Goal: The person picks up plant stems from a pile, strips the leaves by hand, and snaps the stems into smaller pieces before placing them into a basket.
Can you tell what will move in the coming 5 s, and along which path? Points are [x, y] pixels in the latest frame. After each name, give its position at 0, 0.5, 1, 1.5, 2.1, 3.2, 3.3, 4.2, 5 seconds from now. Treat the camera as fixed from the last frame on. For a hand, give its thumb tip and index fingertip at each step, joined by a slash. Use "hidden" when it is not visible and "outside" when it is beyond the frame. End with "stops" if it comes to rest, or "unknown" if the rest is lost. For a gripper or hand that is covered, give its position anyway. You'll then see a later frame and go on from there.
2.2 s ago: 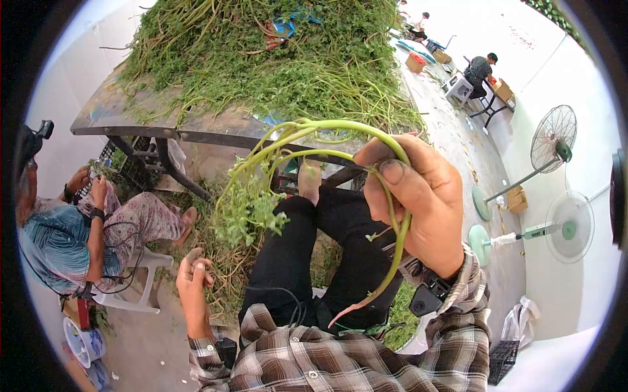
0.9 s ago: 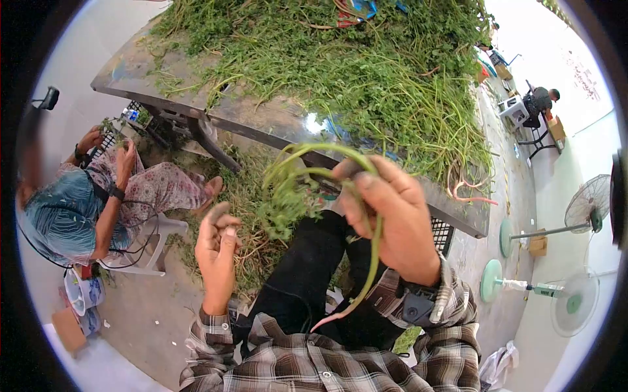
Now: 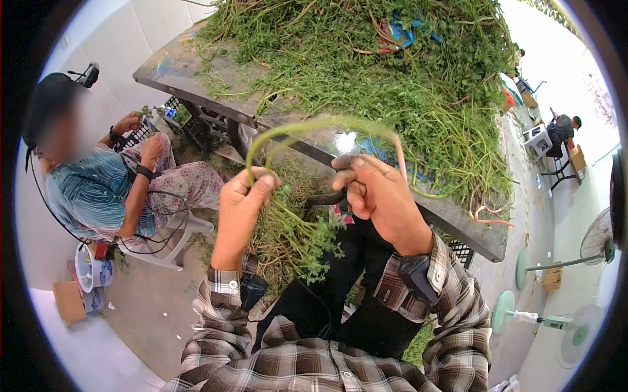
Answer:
long branched green stem with pink root: [252, 155] [242, 161] [253, 176] [227, 176] [212, 179] [162, 207] [160, 202] [193, 183] [161, 184]
left hand: [274, 178]/[277, 184] [279, 188]/[288, 192] [289, 199]/[296, 210] [252, 186]/[265, 204] [237, 191]/[249, 211] [208, 221]/[224, 232] [191, 210]/[210, 224] [227, 203]/[243, 216] [186, 203]/[201, 213]
right hand: [359, 158]/[334, 169] [317, 208]/[310, 188] [311, 222]/[312, 211] [305, 232]/[315, 230] [325, 231]/[333, 229] [354, 222]/[359, 219] [342, 208]/[345, 205] [290, 242]/[298, 231] [323, 253]/[335, 249]

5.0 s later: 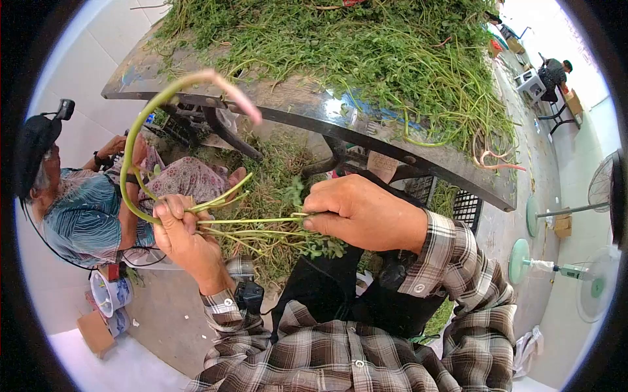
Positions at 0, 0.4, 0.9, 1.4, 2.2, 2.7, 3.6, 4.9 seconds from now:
long branched green stem with pink root: [125, 191] [122, 184] [125, 186] [120, 203] [108, 207] [112, 198] [136, 191] [231, 170]
bunch of leafy sprigs: hidden hidden hidden [340, 171] [355, 187] [365, 196] [335, 184] [304, 212]
left hand: [157, 203]/[175, 210] [159, 204]/[181, 215] [163, 202]/[187, 215] [167, 221]/[193, 231] [150, 216]/[171, 227] [155, 210]/[177, 219] [166, 193]/[182, 197] [266, 184]/[274, 181]
right hand: [311, 228]/[326, 220] [319, 212]/[330, 206] [321, 181]/[334, 179] [333, 139]/[331, 144] [278, 223]/[275, 209] [283, 235]/[298, 229] [332, 175]/[336, 179] [307, 193]/[304, 187]

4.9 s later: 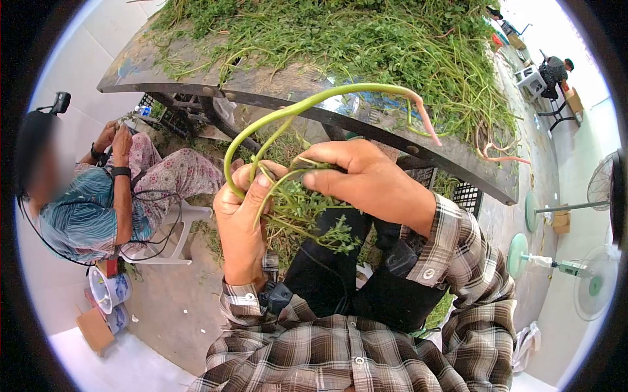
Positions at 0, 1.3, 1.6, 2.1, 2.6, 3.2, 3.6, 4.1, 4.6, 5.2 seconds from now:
long branched green stem with pink root: [230, 157] [236, 141] [274, 153] [157, 117] [142, 114] [145, 144] [160, 155] [175, 164] [184, 165] [257, 222]
bunch of leafy sprigs: [306, 201] [314, 224] [328, 245] [335, 200] [324, 247] [345, 214] [368, 176] [383, 195] [377, 216] [372, 219]
left hand: [266, 171]/[275, 169] [255, 170]/[270, 162] [279, 173]/[290, 175] [176, 150]/[185, 139] [170, 142]/[188, 139] [168, 161]/[179, 155] [177, 176]/[190, 175] [185, 178]/[198, 177] [193, 183]/[202, 173] [249, 238]/[248, 232]
right hand: [309, 181]/[306, 175] [295, 196]/[302, 199] [311, 217]/[312, 213] [311, 169]/[332, 170] [297, 232]/[308, 220] [317, 176]/[326, 175] [370, 113]/[360, 125] [365, 120]/[353, 134] [328, 172]/[314, 170] [345, 167]/[361, 163]

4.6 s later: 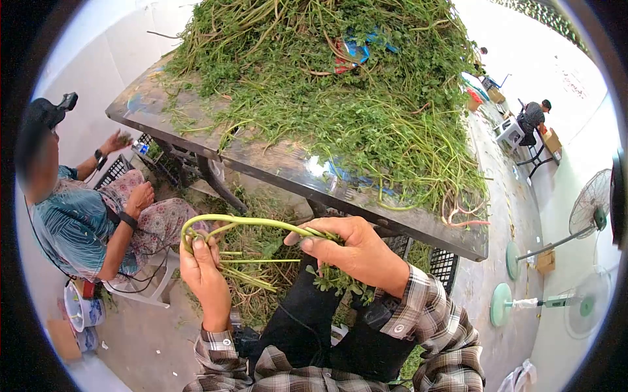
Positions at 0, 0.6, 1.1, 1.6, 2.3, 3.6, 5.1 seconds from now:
long branched green stem with pink root: [188, 223] [244, 278] [220, 287] [203, 283] [152, 264] hidden [448, 252]
bunch of leafy sprigs: [341, 280] [339, 282] [338, 284] [327, 288] [348, 250] [461, 296] hidden
left hand: [193, 238]/[200, 231] [237, 290]/[236, 286] [216, 298]/[216, 288] [197, 293]/[198, 284] [155, 285]/[159, 279] [222, 245]/[231, 245] [443, 268]/[440, 283]
right hand: [303, 245]/[292, 241] [319, 239]/[333, 236] [310, 237]/[320, 238] [298, 239]/[310, 240] [331, 202]/[336, 208] [484, 259]/[475, 258] [453, 291]/[450, 248]

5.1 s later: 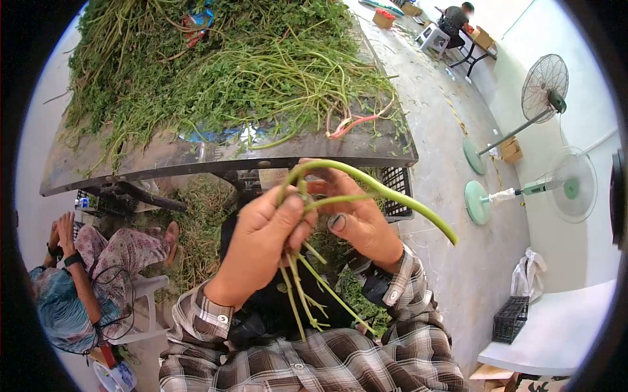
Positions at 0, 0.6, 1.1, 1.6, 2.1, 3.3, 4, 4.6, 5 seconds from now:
long branched green stem with pink root: [299, 171] [352, 181] [379, 197] [367, 208] [360, 218] [401, 201] [376, 215] [362, 211] [373, 246]
left hand: [296, 193]/[311, 212] [348, 212]/[349, 225] [362, 237]/[358, 228] [358, 246]/[347, 237] [350, 234]/[347, 233] [356, 230]/[360, 210] [362, 226]/[362, 223] [359, 219]/[355, 228] [361, 221]/[357, 233]
right hand: [325, 218]/[311, 165] [359, 178]/[340, 187] [390, 192]/[372, 195] [376, 206]/[359, 203] [426, 192]/[421, 190] [390, 213]/[387, 220] [379, 221]/[383, 209] [369, 242]/[368, 235] [389, 230]/[382, 228]

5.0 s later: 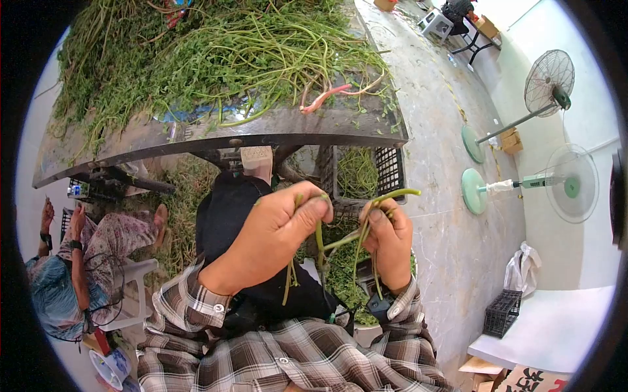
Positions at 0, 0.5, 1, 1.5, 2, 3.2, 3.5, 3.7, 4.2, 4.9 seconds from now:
long branched green stem with pink root: [343, 235] [314, 239] [317, 247] [403, 219] hidden hidden hidden hidden hidden hidden
thin curved green stem: [238, 122] [238, 122] [238, 122] [238, 122] [238, 122] [238, 122] [238, 122] [243, 118] [200, 124] [210, 139]
left hand: [326, 206]/[323, 220] [335, 207]/[323, 201] [336, 207]/[322, 201] [346, 221]/[343, 181] [341, 221]/[345, 187] [227, 138]/[225, 114] [242, 133]/[238, 118] [235, 133]/[229, 126] [190, 170]/[190, 166] [179, 179]/[168, 156]
right hand: [366, 217]/[358, 214] [298, 238]/[281, 234] [312, 241]/[287, 234] [420, 206]/[412, 202] [394, 177]/[388, 175] [300, 61]/[284, 66] [273, 82]/[260, 91] [269, 83]/[258, 92] [233, 110]/[234, 122] [220, 118]/[218, 133]

